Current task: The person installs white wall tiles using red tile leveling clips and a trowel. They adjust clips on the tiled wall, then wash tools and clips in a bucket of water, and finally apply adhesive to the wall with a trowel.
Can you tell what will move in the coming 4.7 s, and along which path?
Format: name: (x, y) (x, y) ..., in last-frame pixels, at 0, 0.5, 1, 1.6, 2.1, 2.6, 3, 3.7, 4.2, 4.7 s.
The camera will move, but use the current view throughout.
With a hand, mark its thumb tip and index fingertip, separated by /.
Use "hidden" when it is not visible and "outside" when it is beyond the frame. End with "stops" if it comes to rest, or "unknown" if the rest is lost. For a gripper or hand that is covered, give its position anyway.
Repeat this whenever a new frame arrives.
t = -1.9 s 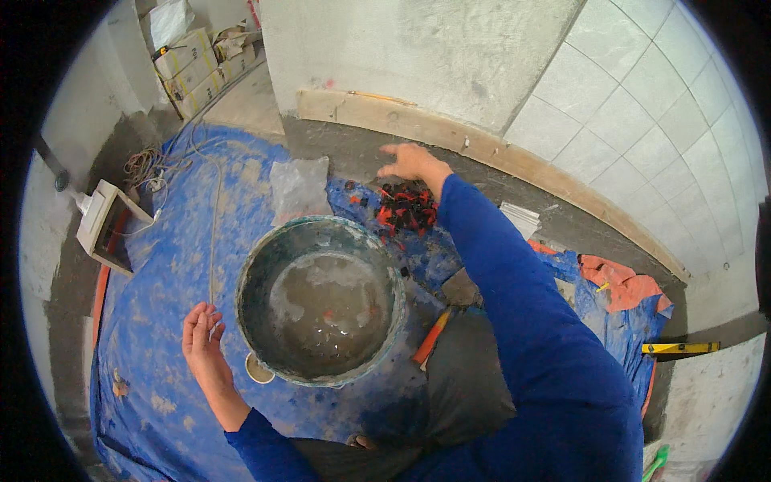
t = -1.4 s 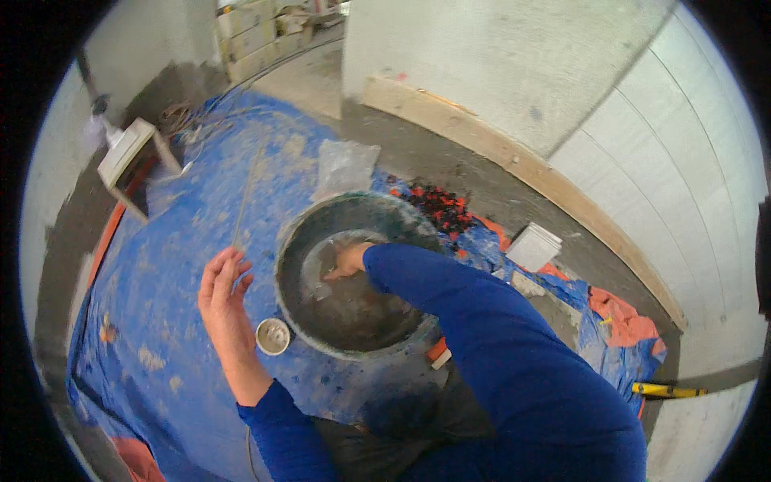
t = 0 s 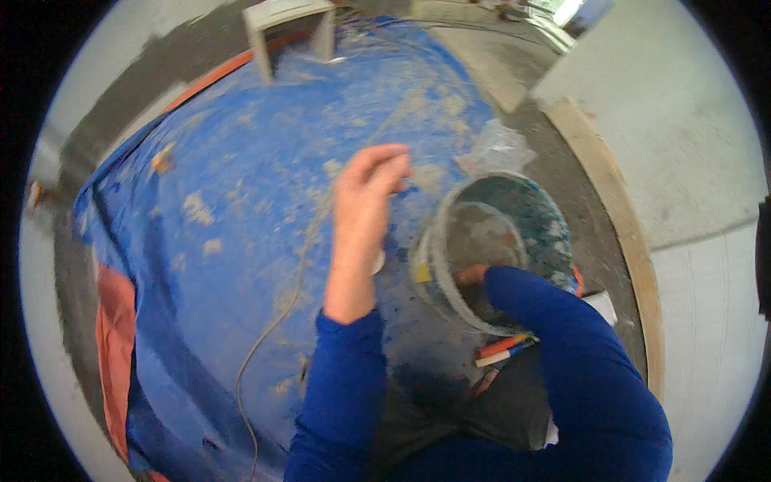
bunch of red and black tile clips: hidden hidden (465, 278) (498, 248) (575, 242) hidden hidden hidden hidden hidden
left hand: (402, 157)/(405, 151) (417, 155)/(416, 150) (402, 159)/(404, 153) (426, 161)/(422, 156) (429, 166)/(426, 163) (428, 172)/(425, 167) (406, 165)/(403, 161) (399, 164)/(397, 160) (398, 167)/(395, 162) (394, 169)/(390, 163)
right hand: (451, 292)/(450, 284) (467, 294)/(464, 289) (461, 290)/(452, 283) (493, 252)/(490, 238) (583, 239)/(591, 232) (447, 257)/(443, 227) (450, 264)/(449, 260) (455, 287)/(458, 286) (444, 290)/(447, 289) (434, 292)/(437, 294)

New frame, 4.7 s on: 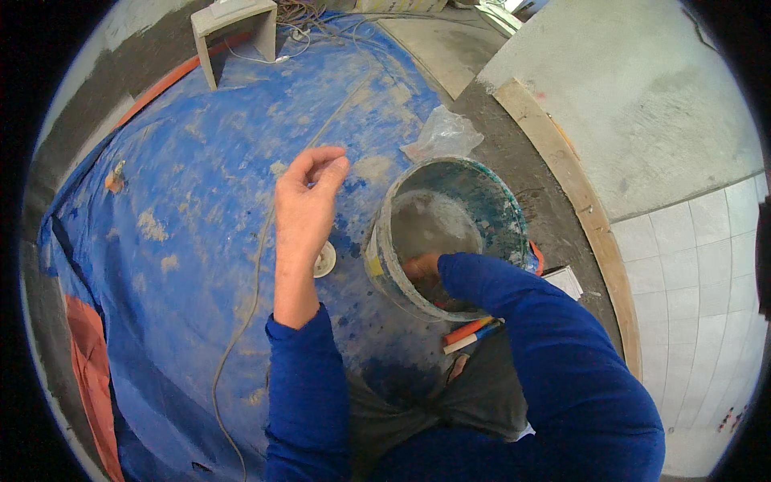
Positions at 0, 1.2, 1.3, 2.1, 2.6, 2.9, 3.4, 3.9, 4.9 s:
bunch of red and black tile clips: hidden (502, 222) (475, 241) (536, 219) hidden hidden hidden hidden hidden
left hand: (343, 161)/(339, 155) (373, 172)/(367, 168) (373, 174)/(366, 169) (362, 176)/(355, 173) (377, 179)/(369, 173) (399, 193)/(386, 177) (395, 194)/(379, 181) (379, 193)/(365, 182) (371, 193)/(357, 179)
right hand: (396, 282)/(400, 284) (495, 236)/(488, 219) (470, 250)/(465, 238) (528, 222)/(527, 212) (478, 206)/(475, 181) (391, 246)/(390, 216) (396, 258)/(397, 252) (409, 283)/(412, 276) (422, 303)/(431, 305)

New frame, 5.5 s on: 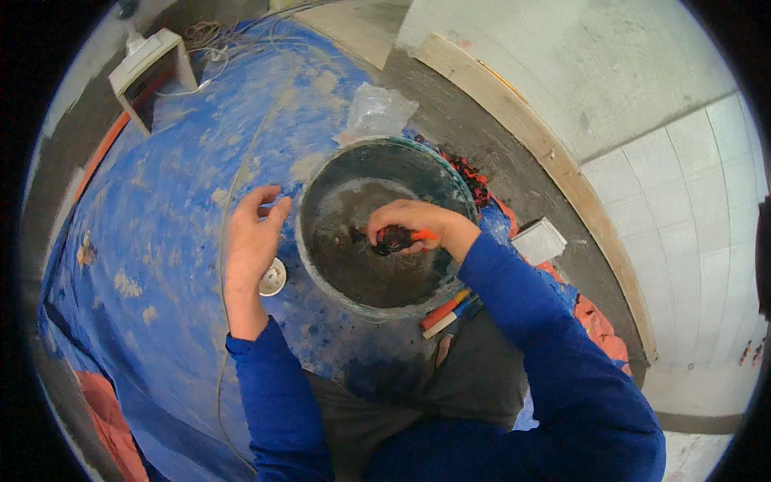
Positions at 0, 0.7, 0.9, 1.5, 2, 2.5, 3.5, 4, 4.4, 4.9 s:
bunch of red and black tile clips: (396, 240) (458, 205) (492, 178) hidden hidden hidden hidden hidden hidden hidden
bunch of red and black tile clips: hidden hidden hidden hidden hidden hidden hidden (406, 285) (369, 253) (387, 230)
left hand: (285, 202)/(274, 191) (297, 195)/(284, 190) (295, 191)/(283, 189) (311, 197)/(288, 191) (315, 211)/(295, 197) (293, 215)/(277, 202) (285, 218)/(270, 204) (288, 214)/(273, 200) (290, 209)/(276, 199) (284, 201)/(272, 194)
right hand: (378, 228)/(374, 235) (447, 187)/(437, 198) (482, 164)/(477, 161) (342, 243)/(331, 215) (355, 247)/(357, 240) (393, 252)/(394, 247) (400, 257)/(400, 253) (391, 293)/(393, 285) (376, 276)/(355, 261) (393, 255)/(377, 233)

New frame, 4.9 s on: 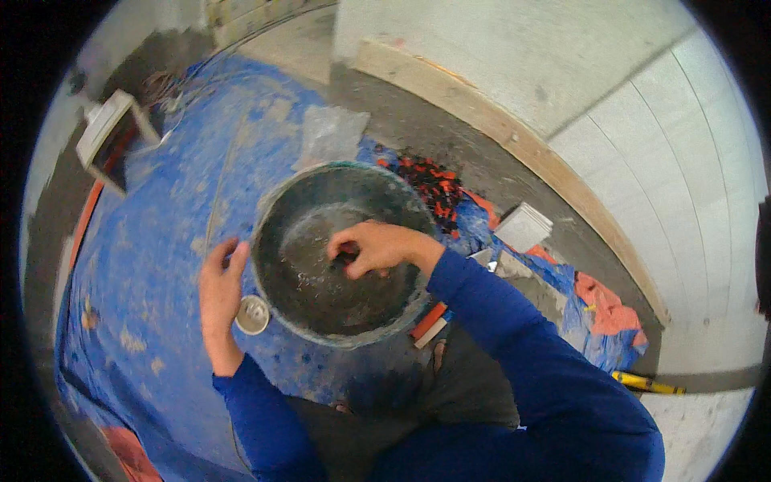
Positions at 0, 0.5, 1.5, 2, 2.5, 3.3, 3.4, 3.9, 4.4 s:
bunch of red and black tile clips: (347, 254) (432, 170) hidden hidden hidden hidden hidden hidden hidden
left hand: (242, 248)/(234, 241) (250, 237)/(239, 237) (321, 254)/(306, 249) (328, 256)/(313, 254) (323, 262)/(309, 261) (346, 296)/(333, 295) (348, 301)/(334, 300) (326, 306)/(312, 306) (301, 308)/(288, 307)
right hand: (357, 279)/(338, 259) (425, 191)/(420, 165) (385, 208)/(390, 191) (384, 207)/(383, 194) stops

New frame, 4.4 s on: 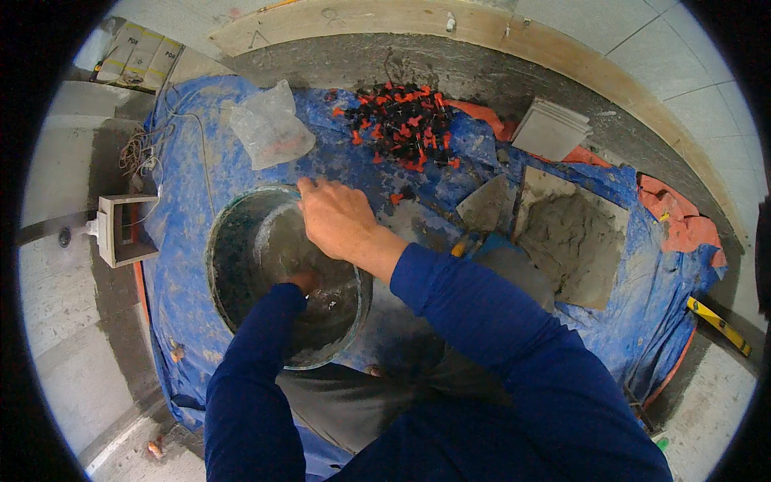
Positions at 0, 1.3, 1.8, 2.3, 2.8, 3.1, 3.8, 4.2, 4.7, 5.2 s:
dark green plastic bucket: (289, 276) (289, 276) (289, 276) (311, 253) (308, 258) (308, 258) (309, 257) stops
red and black tile leveling clip: hidden (276, 259) (304, 153) hidden hidden hidden hidden hidden hidden hidden
red and black tile leveling clip: hidden hidden hidden hidden hidden hidden hidden (338, 262) (281, 226) (316, 132)
left hand: (322, 286)/(311, 288) (281, 267)/(271, 256) (225, 278)/(216, 263) (219, 282)/(232, 272) (223, 276)/(232, 269) (224, 276)/(233, 269) (224, 276)/(233, 268) (225, 275)/(233, 266) (225, 275)/(233, 267) (220, 281)/(232, 271)
right hand: (306, 207)/(310, 190) (289, 215)/(281, 191) (307, 174)/(306, 153) (308, 253)/(309, 224) (341, 243)/(347, 231) (363, 256)/(366, 245) (392, 235)/(396, 227) (351, 269)/(354, 262) (302, 240)/(298, 235) (316, 131)/(299, 105)

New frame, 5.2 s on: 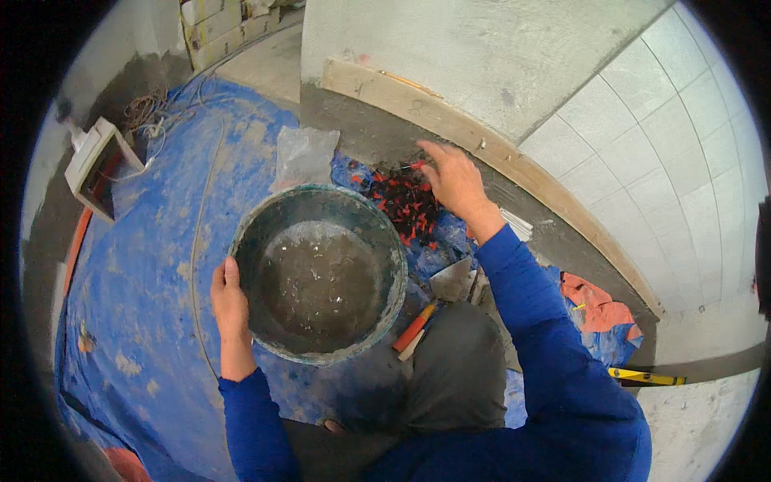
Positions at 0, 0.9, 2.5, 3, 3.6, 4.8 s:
left hand: (228, 257)/(231, 260) (242, 254)/(241, 254) stops
right hand: (416, 167)/(414, 146) (335, 284)/(335, 275) (322, 299)/(321, 289) (351, 316)/(352, 307) (301, 273)/(299, 265) (329, 273)/(328, 267)

